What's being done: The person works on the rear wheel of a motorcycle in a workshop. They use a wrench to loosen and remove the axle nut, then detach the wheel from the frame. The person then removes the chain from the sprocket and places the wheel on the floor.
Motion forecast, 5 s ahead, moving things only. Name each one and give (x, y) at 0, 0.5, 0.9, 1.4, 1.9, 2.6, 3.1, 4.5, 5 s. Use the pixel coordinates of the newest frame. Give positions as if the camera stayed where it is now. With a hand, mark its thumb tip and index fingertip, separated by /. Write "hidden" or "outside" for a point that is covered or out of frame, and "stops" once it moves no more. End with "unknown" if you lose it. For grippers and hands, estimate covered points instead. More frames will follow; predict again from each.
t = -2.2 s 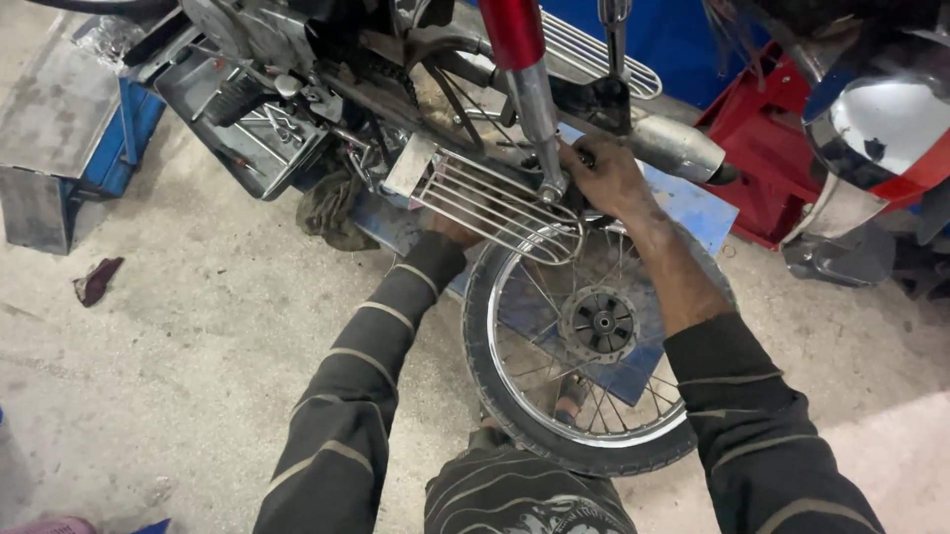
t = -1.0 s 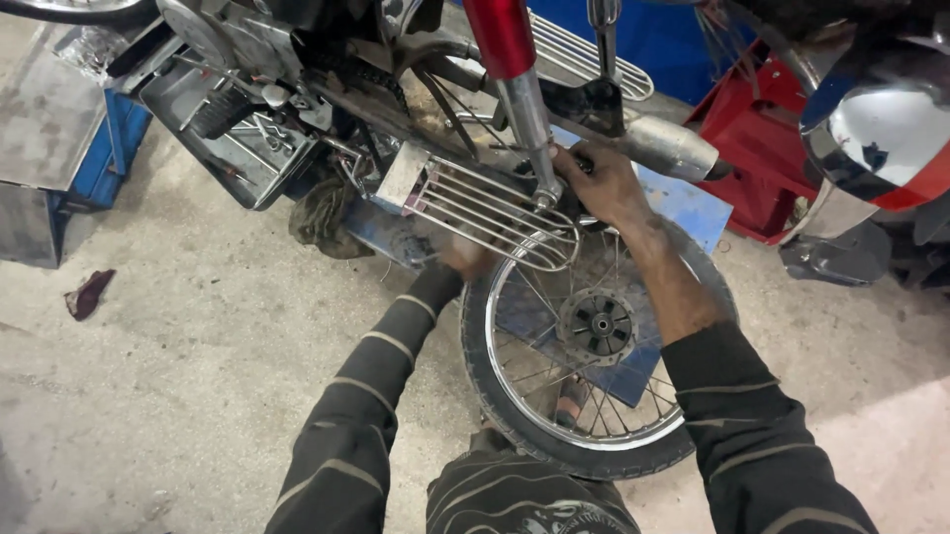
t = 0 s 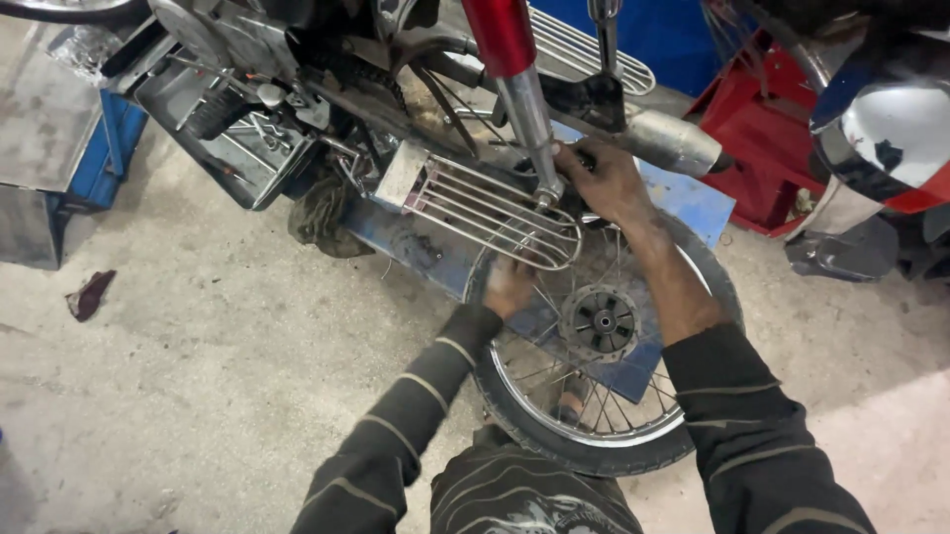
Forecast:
large steel combination wrench: (525, 249) (580, 290) (613, 306) (641, 335) (685, 324) (609, 274) (599, 263) (592, 283) (683, 303)
left hand: (537, 254)/(536, 245) (564, 244)/(573, 252) (613, 250)/(604, 254) (582, 271)/(549, 271) (607, 330)/(606, 339) (605, 253)/(574, 243) (636, 241)/(603, 234) (676, 231)/(607, 228) (650, 250)/(609, 249)
right hand: (550, 145)/(559, 162) (601, 284)/(581, 293) (609, 297)/(610, 319) (646, 347)/(632, 336) (685, 331)/(665, 342) (604, 262)/(585, 254) (588, 260)/(571, 257) (576, 303)/(575, 297) (690, 328)/(685, 314)

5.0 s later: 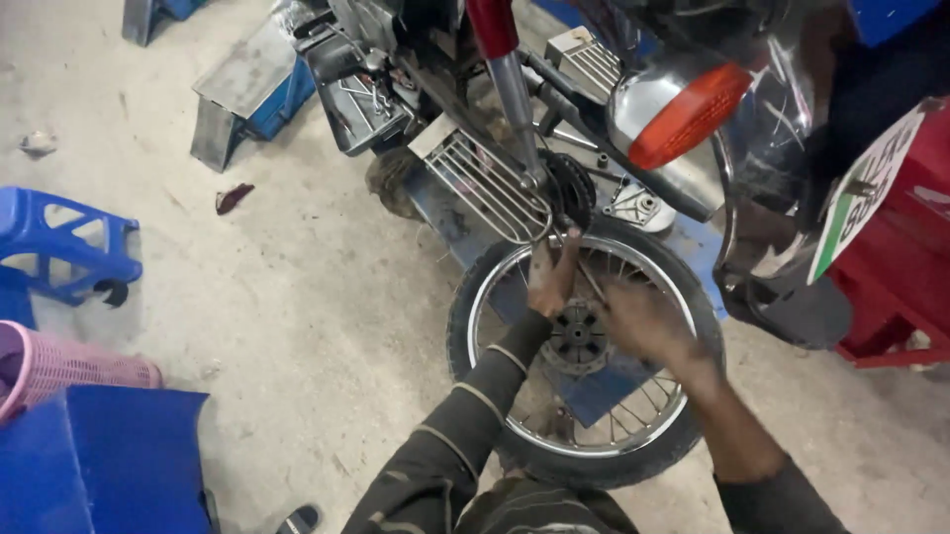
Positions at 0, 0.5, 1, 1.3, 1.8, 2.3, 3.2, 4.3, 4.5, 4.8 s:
large steel combination wrench: (597, 289) (569, 276) (581, 295) (573, 281) (566, 283) (597, 275) (564, 282) (618, 258) (571, 281) (556, 305)
left hand: (570, 224)/(557, 229) (591, 217)/(554, 214) (590, 204)/(561, 205) (597, 207)/(563, 204) (594, 209)/(558, 211) (588, 208)/(559, 218) (585, 213)/(563, 212) (568, 209)/(565, 215) (577, 211)/(561, 209) (582, 214)/(558, 218)
right hand: (591, 309)/(601, 304) (555, 300)/(560, 299) (571, 311)/(570, 308) (562, 297)/(560, 301) (555, 302)/(554, 291) (570, 287)/(574, 294) (555, 313)/(558, 305) (596, 259)/(620, 277) (563, 300)/(575, 306) (551, 290)/(557, 290)

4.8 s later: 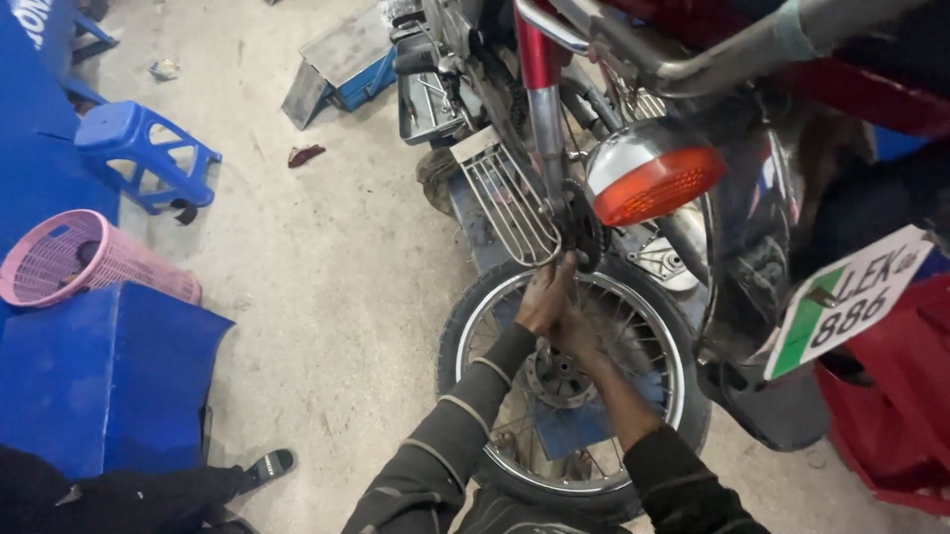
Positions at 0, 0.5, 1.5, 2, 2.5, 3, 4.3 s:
large steel combination wrench: (548, 334) (563, 312) (551, 309) (562, 306) (584, 304) (552, 313) (554, 316)
left hand: (577, 254)/(563, 252) (569, 247)/(564, 244) (561, 251)/(562, 251) (563, 248)/(557, 245) (560, 252)/(563, 252) (557, 256)/(555, 255) (569, 250)/(564, 244)
right hand: (546, 318)/(554, 320) (553, 334)/(560, 321) (532, 312)/(540, 308) (539, 330)/(550, 325) (573, 304)/(578, 320) (550, 333)/(554, 323) (541, 313)/(541, 304)

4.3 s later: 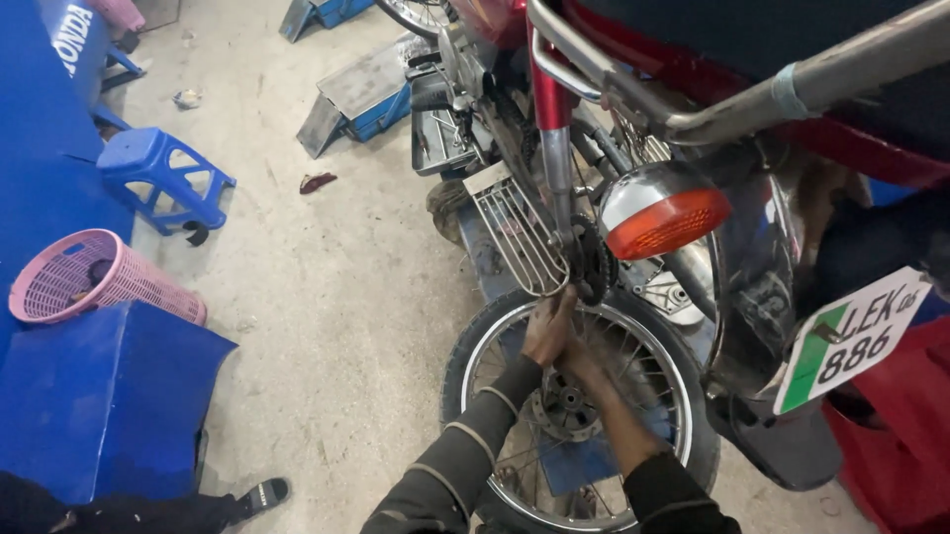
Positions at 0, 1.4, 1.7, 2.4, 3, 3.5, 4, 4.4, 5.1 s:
large steel combination wrench: (561, 349) (607, 350) stops
left hand: (578, 285)/(573, 278) (569, 265)/(565, 254) (572, 268)/(563, 255) (573, 266)/(568, 261) (567, 269)/(565, 281) (572, 255)/(563, 259) (580, 263)/(583, 252) (572, 267)/(573, 263) (568, 266)/(564, 260)
right hand: (548, 346)/(548, 336) (608, 373)/(622, 368) (649, 234)/(629, 237) (596, 232)/(602, 233) (595, 232)/(605, 232) (588, 229)/(600, 231) (592, 229)/(605, 233) stops

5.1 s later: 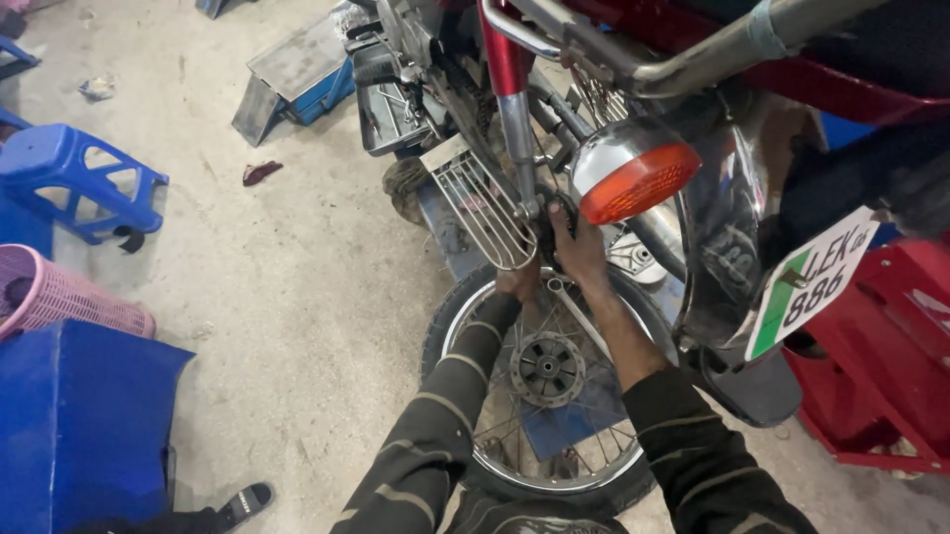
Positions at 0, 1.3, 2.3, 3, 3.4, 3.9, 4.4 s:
black rear sprocket with hub: (555, 223) (559, 222) (559, 222) (562, 222) (560, 217) (566, 196) (583, 272)
left hand: (534, 237)/(529, 232) (538, 243)/(532, 231) (530, 226)/(535, 235) (526, 237)/(531, 239) (531, 241)/(537, 239) (538, 234)/(554, 239) (546, 247)/(546, 248)
right hand: (558, 203)/(571, 207) (556, 195)/(566, 197) (553, 196)/(573, 212) (561, 193)/(577, 211) (547, 195)/(568, 192) (554, 176)/(581, 167) (597, 244)/(606, 246)

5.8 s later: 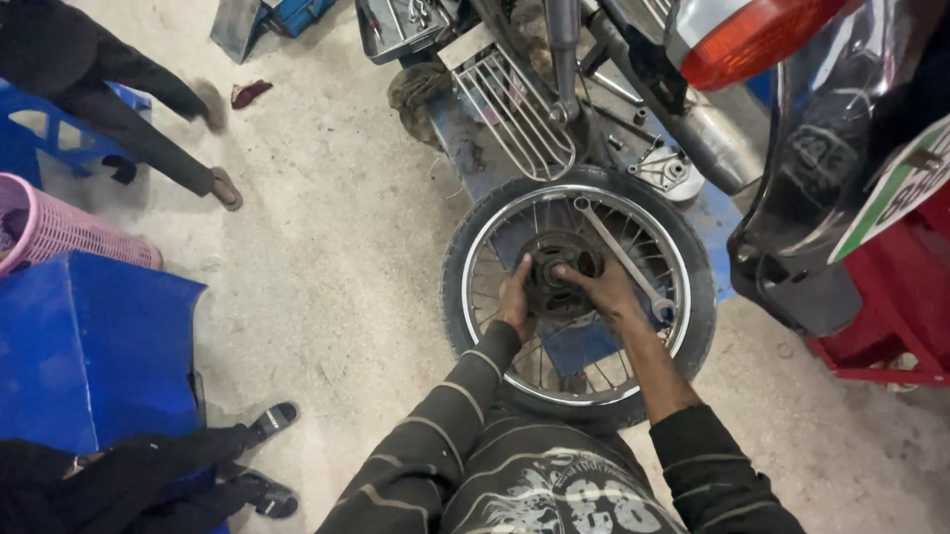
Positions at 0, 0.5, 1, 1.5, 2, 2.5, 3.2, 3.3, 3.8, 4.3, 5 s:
large steel combination wrench: (623, 258) (623, 258) (623, 258) (623, 258) (623, 258) (623, 258) (623, 258) (623, 258) (623, 258) (612, 245) (561, 228)
black rear sprocket with hub: (561, 279) (556, 311) (573, 285) stops
dark axle nut: hidden hidden (526, 276) (518, 289) (511, 285) (513, 282) (516, 287) (515, 288) (507, 285) (509, 241) (505, 203)
left hand: (533, 245)/(540, 257) (538, 274)/(523, 291) (546, 261)/(533, 269) (543, 273)/(526, 282) (534, 275)/(519, 281) (540, 278)/(513, 278) (537, 283)/(514, 281) (536, 285)/(514, 281) (517, 281)/(506, 279) (512, 240)/(507, 241) (504, 202)/(504, 205)
right hand: (545, 264)/(586, 247) (566, 291)/(580, 300) (610, 276)/(618, 275) (604, 264)/(613, 265) (611, 266)/(624, 268) (609, 274)/(616, 276) (601, 285)/(621, 280) (599, 287)/(621, 281) (592, 297)/(621, 282) (638, 275)/(647, 261) (555, 238)/(569, 241)

